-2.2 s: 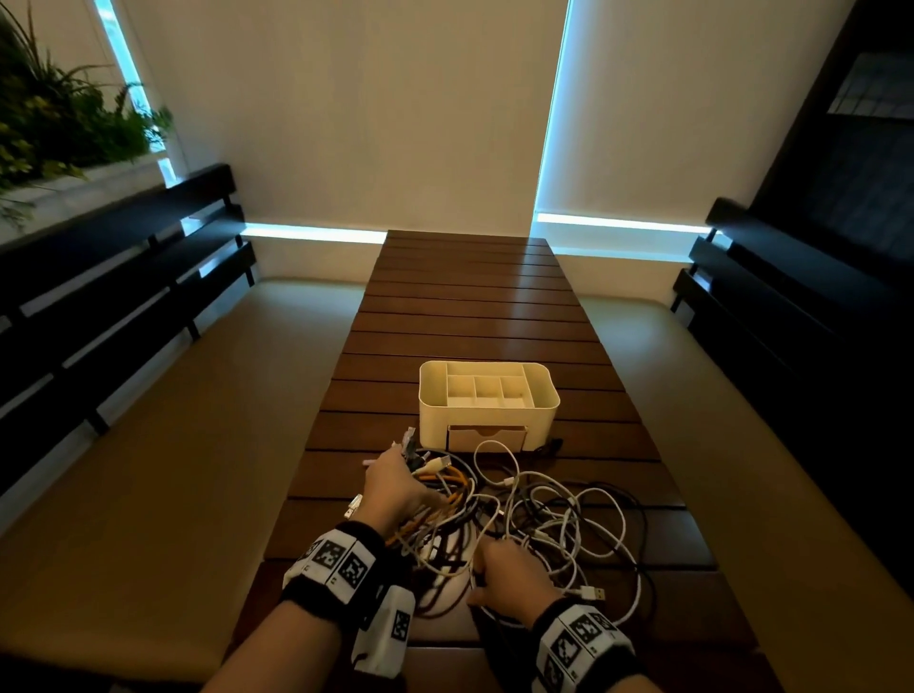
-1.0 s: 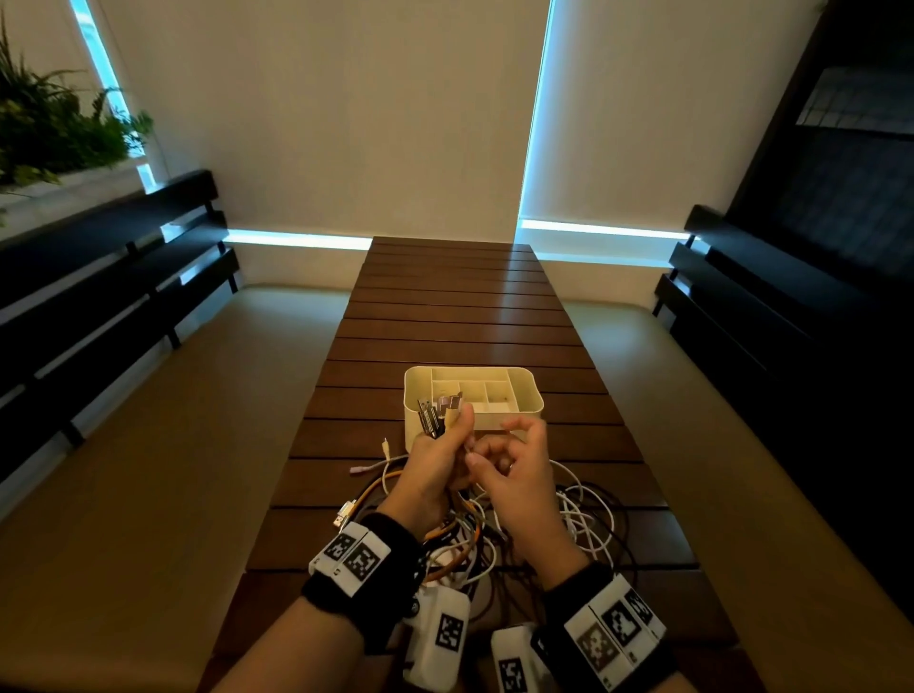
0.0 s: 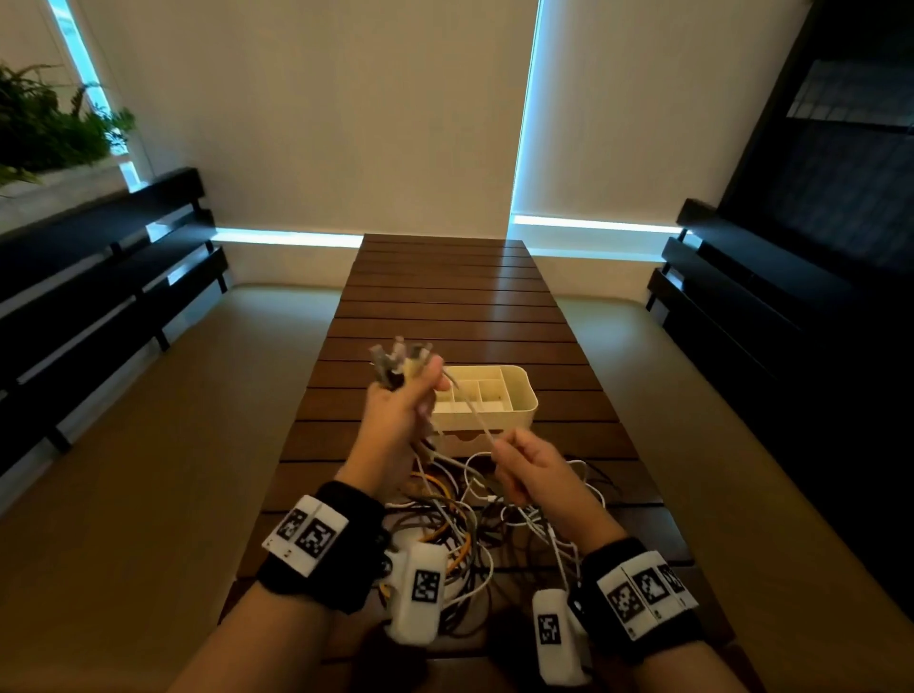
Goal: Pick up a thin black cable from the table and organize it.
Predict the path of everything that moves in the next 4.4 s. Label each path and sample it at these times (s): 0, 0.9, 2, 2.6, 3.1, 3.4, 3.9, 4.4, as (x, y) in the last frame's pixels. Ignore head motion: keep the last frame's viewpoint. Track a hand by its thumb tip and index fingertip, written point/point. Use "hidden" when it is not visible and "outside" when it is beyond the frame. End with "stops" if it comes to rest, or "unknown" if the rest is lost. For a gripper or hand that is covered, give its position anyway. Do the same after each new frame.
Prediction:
bundle of assorted cables: (426, 486) (450, 500) (445, 508) (393, 495) (405, 528) (390, 526) (387, 522) (396, 526)
white data cable: (483, 426) (493, 469) (476, 446) (437, 410) (477, 448) (497, 454) (445, 547) (444, 543)
thin white cable: (483, 513) (483, 513) (483, 513) (483, 513) (483, 513) (483, 513) (486, 486) (496, 471)
left hand: (441, 362)/(446, 380) (496, 432)/(499, 422) (484, 418)/(492, 430) (365, 319)/(382, 338) (411, 399)/(404, 382) (373, 458)/(372, 380) (388, 418)/(378, 413) (372, 416)/(380, 407)
right hand: (493, 441)/(492, 458) (497, 445)/(502, 434) (484, 479)/(476, 484) (515, 508)/(513, 519) (573, 411)/(568, 416) (573, 424)/(583, 415) (460, 501)/(459, 511) (459, 500)/(463, 503)

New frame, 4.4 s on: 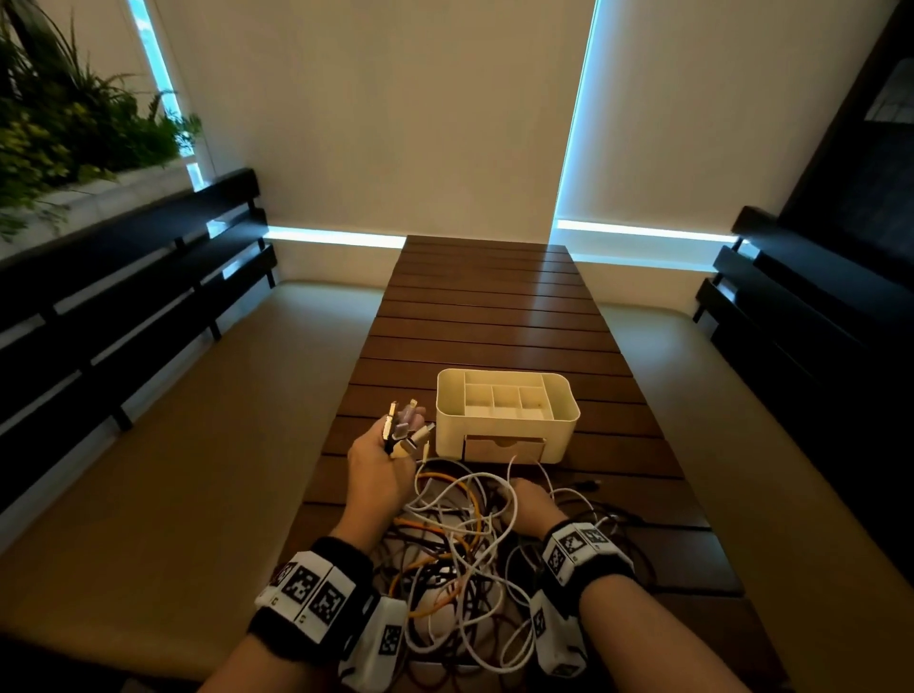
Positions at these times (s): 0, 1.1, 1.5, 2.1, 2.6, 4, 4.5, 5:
bundle of assorted cables: (436, 529) (475, 530) (489, 520) (491, 523) (448, 509) (433, 530) (497, 542) (451, 526)
white data cable: (483, 550) (539, 565) (539, 585) (530, 594) (541, 607) (489, 572) (502, 611) (493, 583)
thin white cable: (543, 483) (584, 473) (540, 498) (529, 492) (527, 474) (520, 428) (569, 522) (516, 456)
left hand: (416, 417)/(424, 409) (507, 418)/(516, 441) (528, 434)/(542, 441) (523, 425)/(541, 436) (399, 336)/(413, 357) (415, 348)/(410, 359) (540, 497)/(555, 492) (416, 368)/(425, 372)
right hand: (495, 506)/(498, 510) (577, 420)/(582, 420) (528, 436)/(510, 445) (513, 443)/(510, 446) (554, 497)/(572, 525) (570, 511)/(573, 536) (546, 473)/(536, 484) (557, 517)/(548, 528)

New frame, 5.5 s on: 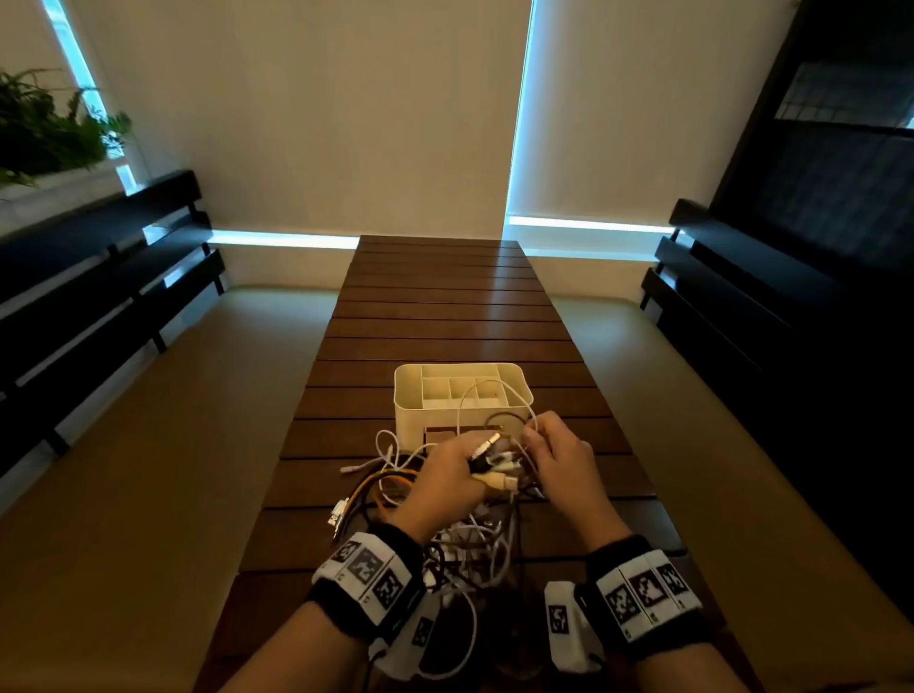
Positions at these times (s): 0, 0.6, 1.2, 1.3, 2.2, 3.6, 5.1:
bundle of assorted cables: (464, 526) (473, 539) (399, 519) (392, 520) (396, 526) (358, 529) (386, 519)
white data cable: (464, 593) (473, 602) (442, 582) (433, 583) (430, 579) hidden hidden
thin white cable: (500, 386) (536, 387) (474, 433) (495, 461) (461, 486) (562, 425) (512, 453)
left hand: (505, 477)/(515, 452) (506, 511)/(507, 493) (347, 356)/(366, 374) (329, 363)/(344, 380) (359, 429)/(366, 418) (228, 444)/(225, 419) (353, 424)/(359, 404)
right hand: (527, 428)/(523, 443) (600, 366)/(584, 375) (493, 448)/(471, 443) (520, 461)/(504, 467) (473, 454)/(458, 441) (802, 353)/(790, 338) (592, 412)/(586, 422)

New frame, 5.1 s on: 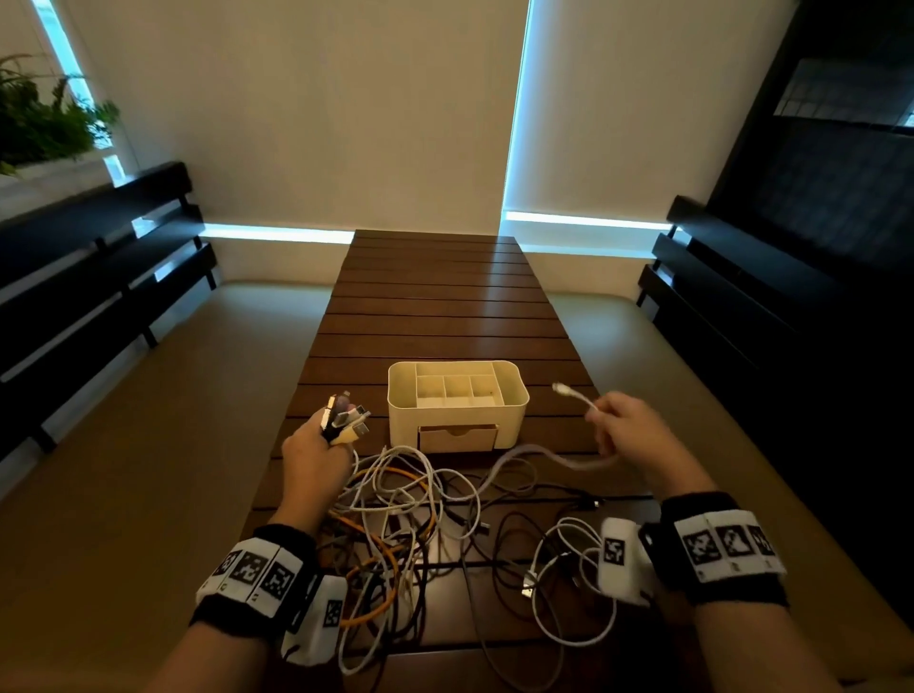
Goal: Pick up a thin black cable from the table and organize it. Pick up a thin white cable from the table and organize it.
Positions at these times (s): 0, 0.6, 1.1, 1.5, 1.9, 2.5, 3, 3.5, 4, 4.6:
bundle of assorted cables: (378, 522) (422, 498) (384, 515) (363, 520) (362, 526) (410, 509) (381, 508) (362, 511) (367, 514) (354, 521)
thin white cable: (507, 454) (479, 434) (519, 456) (537, 463) (538, 471) (498, 415) (438, 443) (484, 413) (493, 412) (483, 444)
left hand: (344, 425)/(351, 404) (449, 398)/(456, 406) (360, 357)/(363, 362) (287, 384)/(276, 377) (262, 404)/(250, 391) (441, 416)/(433, 411) (286, 324)/(296, 363) (203, 295)/(225, 339) (266, 328)/(251, 351) (214, 344)/(199, 355)
right hand: (589, 412)/(583, 423) (450, 449)/(443, 456) (621, 369)/(610, 367) (711, 384)/(699, 377) (780, 388)/(775, 377) (427, 433)/(413, 410) (486, 455)/(500, 474) (630, 406)/(636, 429) (670, 373)/(636, 389) (586, 439)/(611, 411)

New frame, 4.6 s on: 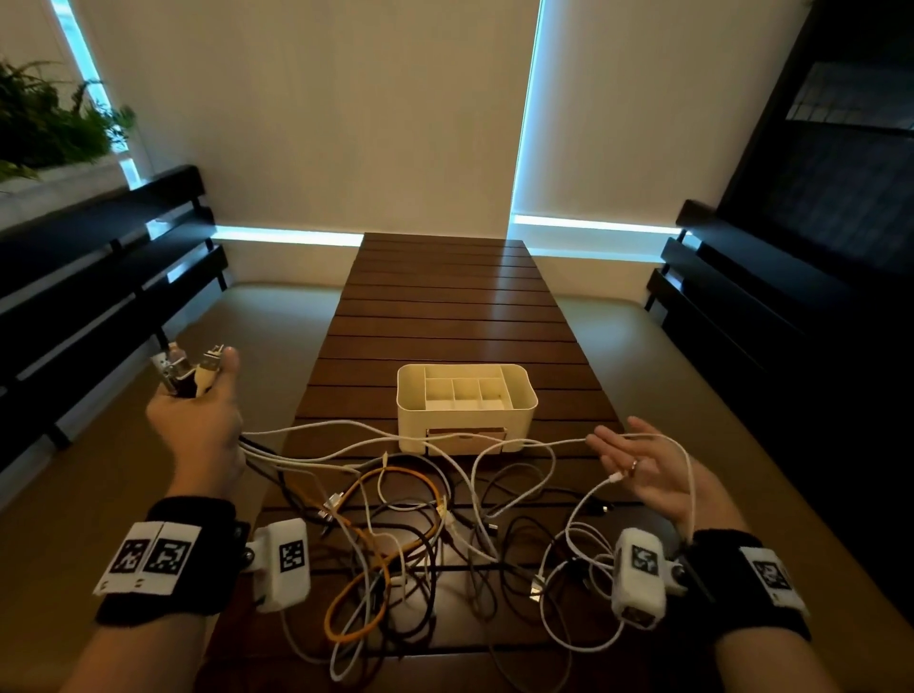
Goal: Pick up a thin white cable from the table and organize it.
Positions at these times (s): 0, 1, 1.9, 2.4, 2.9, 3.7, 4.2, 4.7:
bundle of assorted cables: (364, 522) (380, 525) (418, 525) (450, 525) (415, 515) (411, 524) (379, 527) (385, 530)
thin white cable: (493, 447) (466, 482) (490, 469) (508, 497) (474, 451) (474, 471) (502, 487) (492, 465)
thin black cable: (536, 540) (545, 533) (514, 398) (576, 471) (613, 490) (548, 528) stops
left hand: (229, 345)/(214, 355) (337, 361)/(325, 365) (423, 377)/(412, 358) (528, 468)/(510, 456) (389, 389)/(389, 379) (422, 409)/(414, 401) (302, 375)/(297, 377) (312, 383)/(306, 381)
right hand: (596, 443)/(621, 416) (562, 568)/(564, 559) (572, 425)/(567, 424) (555, 410)/(567, 391) (697, 414)/(710, 412) (555, 429)/(563, 405) (677, 411)/(652, 420) (575, 399)/(559, 420)

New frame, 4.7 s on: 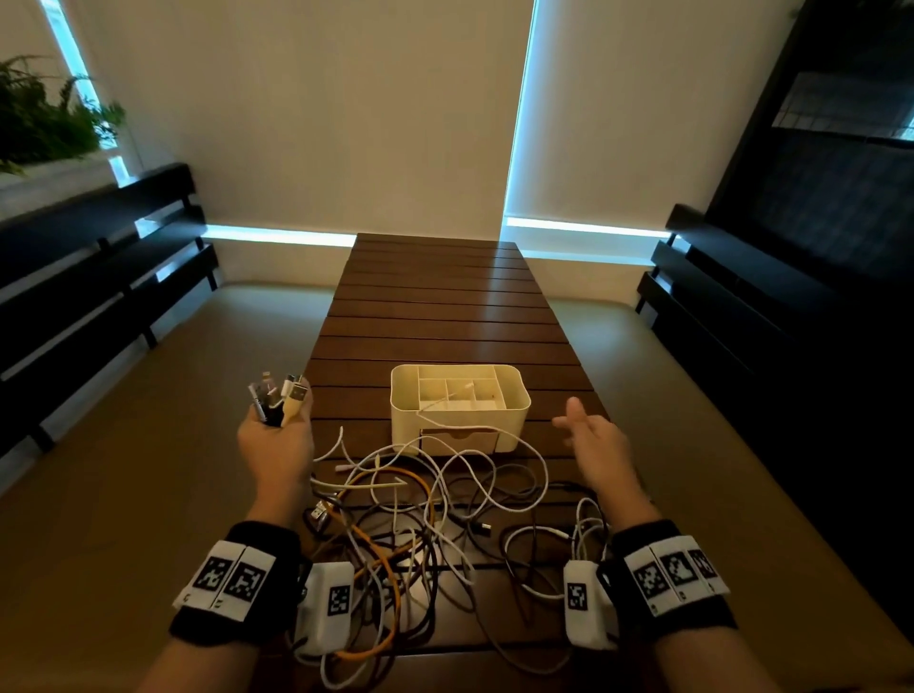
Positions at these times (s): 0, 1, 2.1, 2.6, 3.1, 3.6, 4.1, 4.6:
bundle of assorted cables: (378, 529) (406, 520) (411, 519) (431, 551) (445, 535) (447, 533) (417, 513) (442, 506)
thin white cable: (486, 464) (459, 461) (462, 463) (485, 508) (479, 497) (477, 541) (461, 468) (471, 485)
thin black cable: (543, 529) (552, 491) (529, 514) (551, 524) (534, 490) (492, 468) (476, 476) (486, 432)
short white USB cable: (557, 554) (549, 535) (530, 546) stops
left hand: (306, 382)/(300, 380) (385, 393)/(370, 379) (414, 408)/(409, 392) (473, 466)/(468, 479) (469, 444)/(466, 441) (478, 421)/(481, 426) (423, 361)/(418, 385) (467, 400)/(455, 396)
right hand: (568, 399)/(552, 420) (568, 422)/(555, 410) (532, 491)/(528, 484) (553, 674)/(547, 642) (520, 485)/(504, 467) (469, 453)/(496, 438) (519, 498)/(533, 526) (493, 444)/(497, 443)

